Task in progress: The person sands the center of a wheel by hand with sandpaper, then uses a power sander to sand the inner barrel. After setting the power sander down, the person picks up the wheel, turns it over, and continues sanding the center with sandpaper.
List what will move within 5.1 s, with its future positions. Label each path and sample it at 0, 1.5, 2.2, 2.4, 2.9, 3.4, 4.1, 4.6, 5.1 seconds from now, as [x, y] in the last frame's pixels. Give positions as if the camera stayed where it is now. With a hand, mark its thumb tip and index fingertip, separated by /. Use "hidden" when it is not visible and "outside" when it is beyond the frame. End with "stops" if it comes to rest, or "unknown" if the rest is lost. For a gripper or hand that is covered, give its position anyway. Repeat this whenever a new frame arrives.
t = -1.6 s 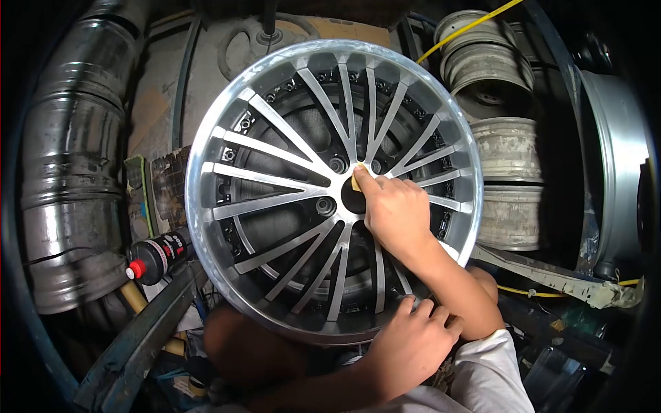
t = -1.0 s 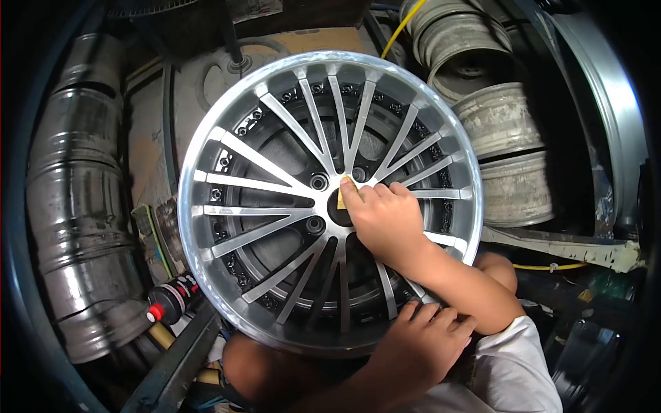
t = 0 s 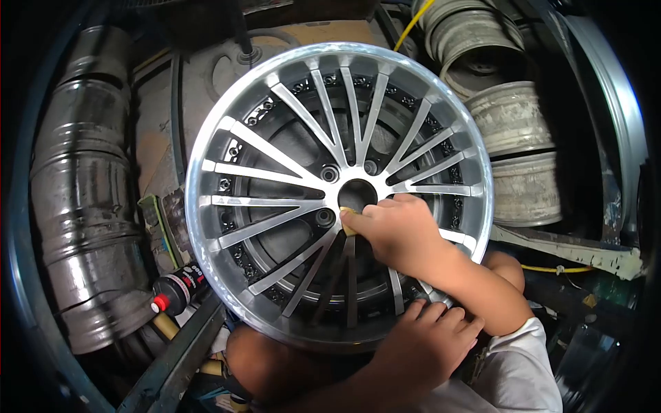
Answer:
small folded yellow-backed sandpaper: [348, 222] [357, 215] [332, 199] [332, 199] [356, 166] [345, 175] [337, 211] [360, 178] [345, 219]
left hand: [465, 345]/[480, 314] [470, 348]/[478, 327] [469, 349]/[477, 327] [465, 351]/[473, 330] [470, 350]/[478, 328] [468, 354]/[477, 331] [468, 350]/[477, 325] [465, 351]/[477, 326] [467, 348]/[480, 320]
right hand: [365, 230]/[350, 212] [352, 226]/[347, 207] [337, 216]/[326, 202] [345, 215]/[327, 199] [355, 191]/[345, 168] [346, 200]/[334, 180] [358, 231]/[336, 208] [381, 196]/[365, 177] [376, 239]/[345, 213]

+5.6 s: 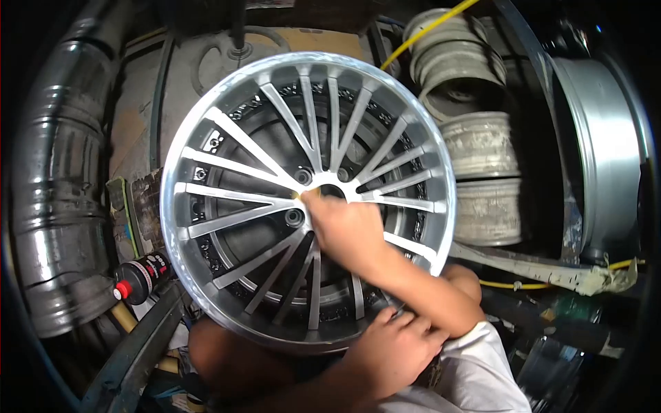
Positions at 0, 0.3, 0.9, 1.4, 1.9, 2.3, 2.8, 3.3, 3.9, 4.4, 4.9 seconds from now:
silver multi-spoke alloy wheel: [313, 200] [313, 200] [313, 200] [313, 200] [313, 200] [313, 200] [314, 203] [312, 202] [310, 199] [311, 209] [315, 214]
small folded yellow-backed sandpaper: [308, 193] [308, 196] [369, 207] [425, 184] [429, 203] [419, 217] hidden hidden hidden hidden hidden
left hand: [433, 349]/[444, 328] [437, 347]/[452, 325] [372, 314]/[373, 295] [337, 250]/[306, 205] [365, 226]/[337, 185] [361, 274]/[354, 231] [324, 282]/[301, 232] [258, 281]/[250, 259] [268, 270]/[276, 243] [246, 265]/[262, 242] [312, 305]/[304, 272]
right hand: [319, 211]/[307, 192] [314, 210]/[302, 194] [382, 213]/[376, 204] [436, 197]/[432, 181] [435, 213]/[436, 196] [435, 223]/[427, 203] [401, 230]/[391, 224] [361, 227]/[382, 237] [363, 232]/[369, 222] [358, 275]/[370, 259] [380, 268]/[380, 255]

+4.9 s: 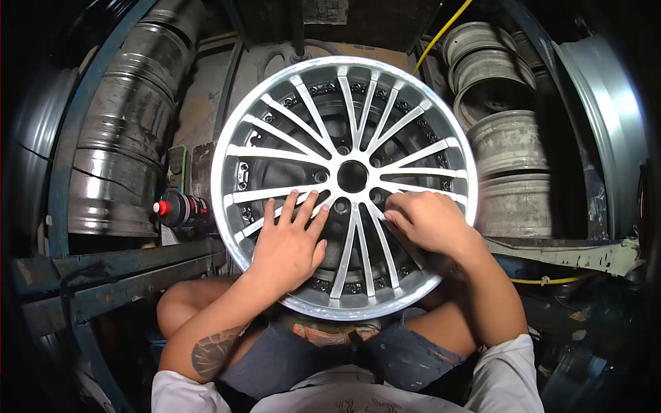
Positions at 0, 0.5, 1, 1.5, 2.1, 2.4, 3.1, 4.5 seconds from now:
left hand: [323, 243]/[322, 209] [327, 258]/[323, 217] [307, 251]/[302, 209] [317, 270]/[319, 230] [286, 274]/[271, 228] [278, 272]/[269, 226] [285, 274]/[310, 226] [191, 348]/[177, 347]
right hand: [392, 216]/[395, 210] [362, 228]/[352, 209] [336, 247]/[320, 212] [352, 242]/[335, 211] [352, 261]/[335, 234] [358, 269]/[337, 242] [341, 290]/[314, 277] [295, 296]/[293, 290]

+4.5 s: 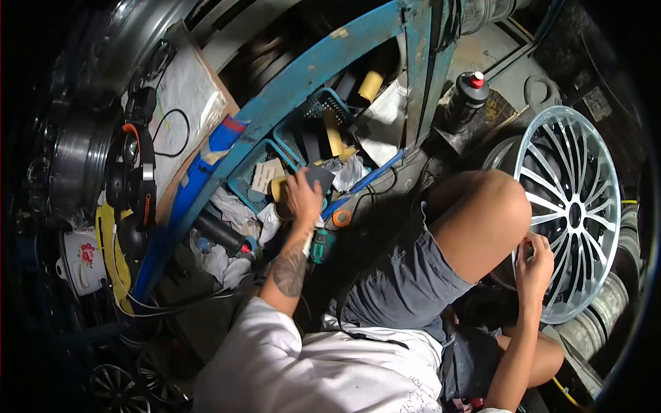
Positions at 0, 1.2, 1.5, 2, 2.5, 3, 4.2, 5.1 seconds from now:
dark gray sandpaper sheet with yellow back: [319, 179] [584, 309] [600, 283] [592, 275] [585, 269] [572, 269] [582, 285] [575, 267]
left hand: [317, 182]/[306, 168] [585, 305]/[596, 277] [603, 270]/[611, 251] [595, 256]/[601, 236] [593, 244]/[598, 228] [592, 245]/[589, 236] [587, 278]/[601, 224] [592, 236]/[586, 231]
right hand: [524, 243]/[526, 238] [578, 314]/[583, 288] [615, 280]/[610, 265] [610, 269]/[605, 262] [598, 264]/[588, 262] [585, 267]/[577, 265] [593, 272]/[592, 268] [597, 252]/[596, 249]

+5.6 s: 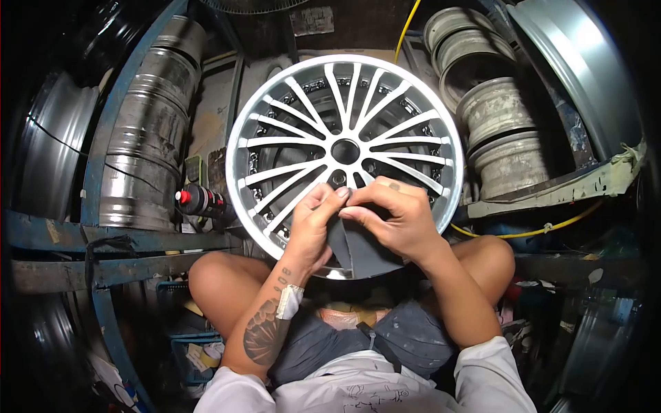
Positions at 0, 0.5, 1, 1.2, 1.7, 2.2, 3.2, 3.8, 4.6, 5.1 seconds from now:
dark gray sandpaper sheet with yellow back: [360, 244] [350, 250] [335, 219] [328, 214] [382, 193] [368, 198] [378, 161] [379, 177] [339, 199] [241, 179]
left hand: [342, 191]/[330, 205] [304, 179]/[350, 197] [326, 182]/[339, 187] [311, 180]/[320, 181] [272, 190]/[290, 202] [398, 243]/[378, 304] [400, 234]/[396, 242] [352, 191]/[348, 185] [334, 195]/[319, 174] [235, 168]/[239, 165]
right hand: [347, 213]/[352, 204] [328, 219]/[337, 202] [306, 315]/[280, 311] [309, 306]/[276, 302] [386, 184]/[383, 174] [368, 210]/[353, 215] [386, 166]/[369, 157] [389, 179]/[379, 170] [343, 217]/[339, 208] [447, 158]/[445, 158]

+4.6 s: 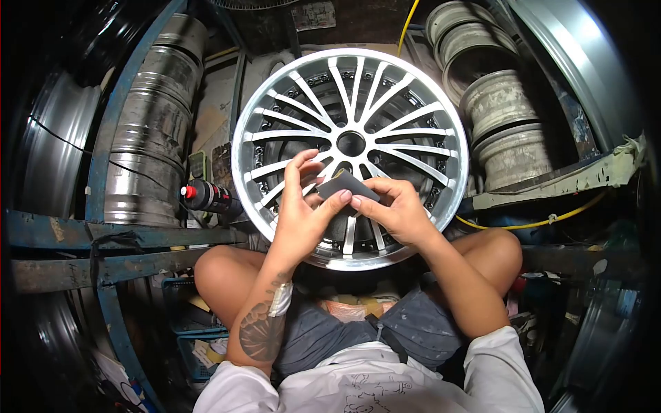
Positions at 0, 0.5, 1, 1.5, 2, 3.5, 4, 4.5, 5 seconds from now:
silver multi-spoke alloy wheel: [350, 155] [352, 155] [355, 172] [372, 77] [373, 89] [358, 136] [378, 129] [278, 132] [286, 142]
dark gray sandpaper sheet with yellow back: [347, 189] [247, 172] [179, 84] [243, 55] [244, 37] hidden [318, 65] [217, 166] [195, 330]
left hand: [341, 185]/[326, 165] [240, 161]/[244, 159] [164, 97]/[195, 82] [224, 54]/[246, 54] [232, 34]/[258, 32] [176, 137]/[201, 133] [287, 49]/[316, 47] [193, 179]/[199, 151] [203, 331]/[187, 333]
right hand: [351, 207]/[346, 199] [452, 149]/[450, 149] [497, 85]/[476, 93] [431, 48]/[437, 36] [420, 38]/[434, 25] [454, 158]/[456, 115] [471, 82]/[484, 61] [455, 39]/[443, 29] [419, 60]/[413, 37]

